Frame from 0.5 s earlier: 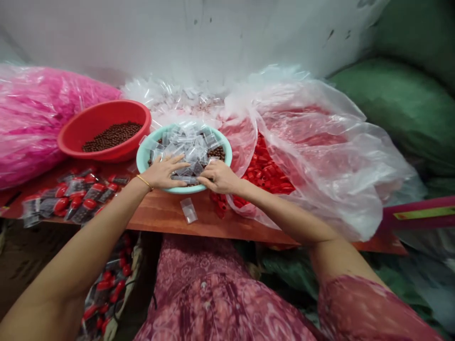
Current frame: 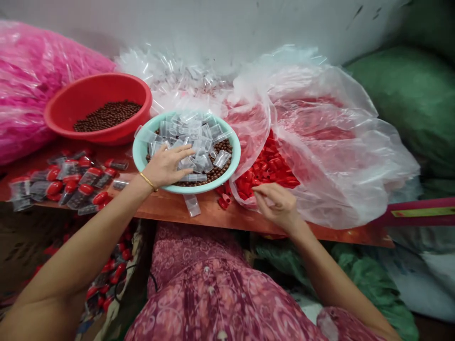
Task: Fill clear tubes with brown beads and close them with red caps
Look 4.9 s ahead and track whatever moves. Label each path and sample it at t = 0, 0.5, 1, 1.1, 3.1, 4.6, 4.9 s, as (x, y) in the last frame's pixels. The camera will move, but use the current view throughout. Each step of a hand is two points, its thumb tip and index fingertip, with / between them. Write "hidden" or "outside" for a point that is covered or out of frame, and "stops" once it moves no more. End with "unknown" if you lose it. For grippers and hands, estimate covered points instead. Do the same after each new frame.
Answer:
bunch of clear tubes: (186, 142) (188, 142) (179, 139) (181, 138) (172, 143) stops
small bunch of red caps: (224, 197) (223, 194) (249, 182) (236, 155) (210, 146) hidden hidden
handful of red caps: hidden hidden hidden hidden (289, 117) (216, 131) (216, 131)
left hand: (192, 170)/(195, 154) (198, 168)/(202, 158) (201, 165)/(202, 166) (203, 163)/(205, 164) (237, 207)/(238, 200) (179, 174)/(181, 170) (179, 161)/(179, 157)
right hand: (253, 195)/(248, 192) (219, 197)/(216, 187) (241, 182)/(232, 175) (229, 156)/(222, 148) (275, 114)/(278, 115) (194, 166)/(193, 163) (198, 129)/(196, 122)

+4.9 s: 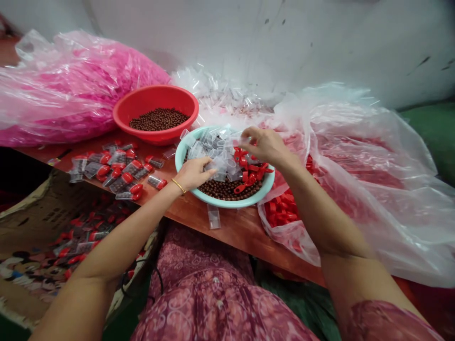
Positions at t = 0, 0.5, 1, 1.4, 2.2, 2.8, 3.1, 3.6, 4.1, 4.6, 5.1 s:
clear plastic tube: hidden hidden (208, 162) (214, 163) (220, 184) (232, 179) (237, 165) (227, 170) (223, 169) (221, 176) (224, 182)
red cap: hidden hidden hidden hidden (236, 175) (254, 157) (253, 157) (248, 156) (234, 162) (229, 171) (232, 179)
left hand: (215, 170)/(214, 166) (216, 171)/(215, 155) (216, 168)/(208, 163) (217, 158)/(215, 157) (217, 187)/(213, 186) (239, 185)/(238, 185) (241, 174)/(238, 163) (232, 181)/(234, 172) (229, 178)/(228, 171) (229, 185)/(224, 182) (230, 192)/(222, 191)
right hand: (240, 145)/(239, 138) (217, 158)/(219, 156) (216, 152)/(215, 143) (214, 164)/(211, 164) (238, 177)/(238, 175) (250, 162)/(253, 162) (251, 161)/(253, 160) (252, 157)/(247, 156) (239, 162)/(230, 165) (230, 179)/(222, 164) (239, 147)/(216, 160)

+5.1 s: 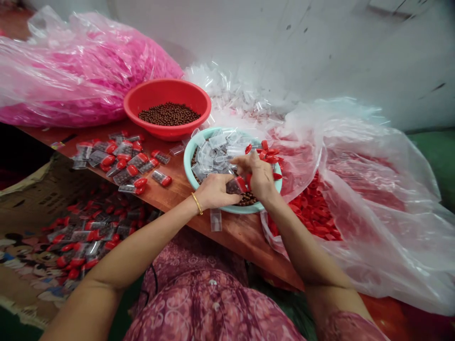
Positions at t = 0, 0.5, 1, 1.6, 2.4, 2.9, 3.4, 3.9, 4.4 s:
clear plastic tube: (233, 187) (232, 193) (207, 166) hidden hidden hidden hidden hidden hidden
red cap: (242, 185) (241, 191) (214, 159) hidden hidden hidden hidden hidden hidden
clear plastic tube: hidden hidden hidden (247, 182) (234, 180) (241, 179) (247, 180) (243, 169) (242, 170)
red cap: hidden hidden hidden hidden (255, 172) (254, 171) (263, 169) (265, 163) (259, 164)
left hand: (239, 197)/(230, 195) (234, 202)/(229, 199) (218, 172)/(213, 167) (241, 193)/(241, 195) (234, 182)/(235, 176) (232, 194)/(232, 191) (248, 192)/(245, 189) (246, 175)/(250, 172) (252, 178)/(250, 174)
right hand: (256, 153)/(227, 163) (238, 150)/(211, 154) (239, 168)/(233, 166) (253, 184)/(249, 178) (255, 175)/(253, 176) (258, 175)/(254, 172) (265, 171)/(259, 168) (270, 170)/(261, 165) (264, 164)/(256, 160)

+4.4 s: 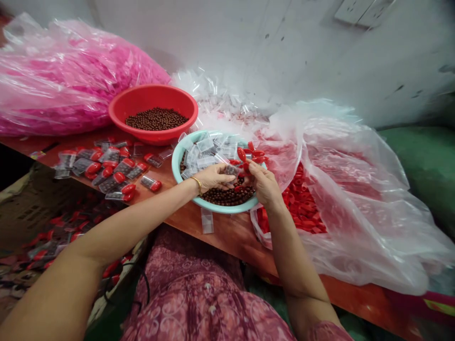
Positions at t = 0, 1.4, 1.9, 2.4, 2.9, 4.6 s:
clear plastic tube: (229, 170) (230, 176) (234, 187) (227, 174) (226, 171) hidden
red cap: (245, 164) (238, 170) (243, 185) (234, 168) (234, 164) hidden
left hand: (238, 178)/(237, 174) (238, 188)/(233, 186) (237, 198)/(232, 194) (235, 183)/(228, 183) (234, 178)/(228, 172) (227, 191)/(226, 190)
right hand: (248, 164)/(242, 160) (242, 178)/(235, 165) (249, 171)/(238, 168) (234, 178)/(232, 162) (244, 173)/(240, 152) (248, 171)/(244, 163)

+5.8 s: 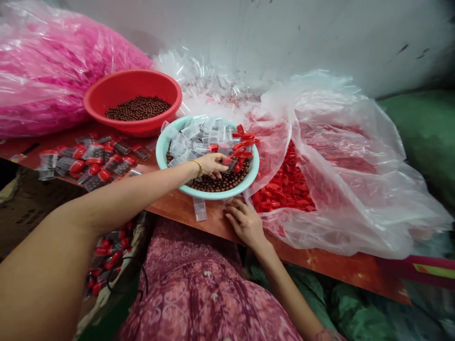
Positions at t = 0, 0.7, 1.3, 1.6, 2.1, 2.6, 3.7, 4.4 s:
clear plastic tube: (229, 164) (225, 169) (228, 166) (221, 153) (217, 150) (223, 156) (219, 155) (226, 163)
red cap: (231, 212) (237, 222) stops
red cap: hidden (238, 138) (246, 137) (241, 137) (239, 139) (241, 144) (227, 149) (235, 160)
left hand: (228, 170)/(230, 164) (221, 175)/(221, 174) (231, 174)/(230, 171) (226, 161)/(226, 153) (225, 162)/(228, 150) (228, 167)/(231, 159) (222, 165)/(222, 161) (224, 174)/(222, 172)
right hand: (231, 213)/(225, 209) (247, 143)/(239, 140) (251, 143)/(246, 147) (241, 148)/(240, 148) (240, 148)/(239, 150) (247, 139)/(245, 140) (228, 155)/(221, 144) (248, 120)/(222, 128)

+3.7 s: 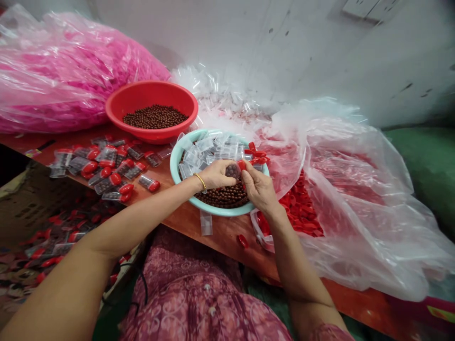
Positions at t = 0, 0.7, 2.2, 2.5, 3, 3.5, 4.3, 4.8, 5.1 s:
clear plastic tube: (232, 171) (239, 179) hidden hidden hidden hidden hidden hidden hidden
red cap: (242, 167) (248, 178) hidden hidden hidden hidden hidden hidden hidden
left hand: (236, 181)/(235, 177) (236, 190)/(234, 188) (233, 178)/(230, 184) (225, 197)/(225, 199) (242, 176)/(243, 174) (247, 178)/(242, 167) (244, 183)/(245, 174) (239, 183)/(235, 180) (246, 186)/(239, 184)
right hand: (243, 172)/(235, 161) (266, 142)/(238, 145) (253, 173)/(251, 171) (253, 172)/(251, 170) (254, 170)/(252, 170) (257, 169)/(255, 168) (255, 168)/(244, 161) (245, 180)/(242, 160) (252, 171)/(239, 167)

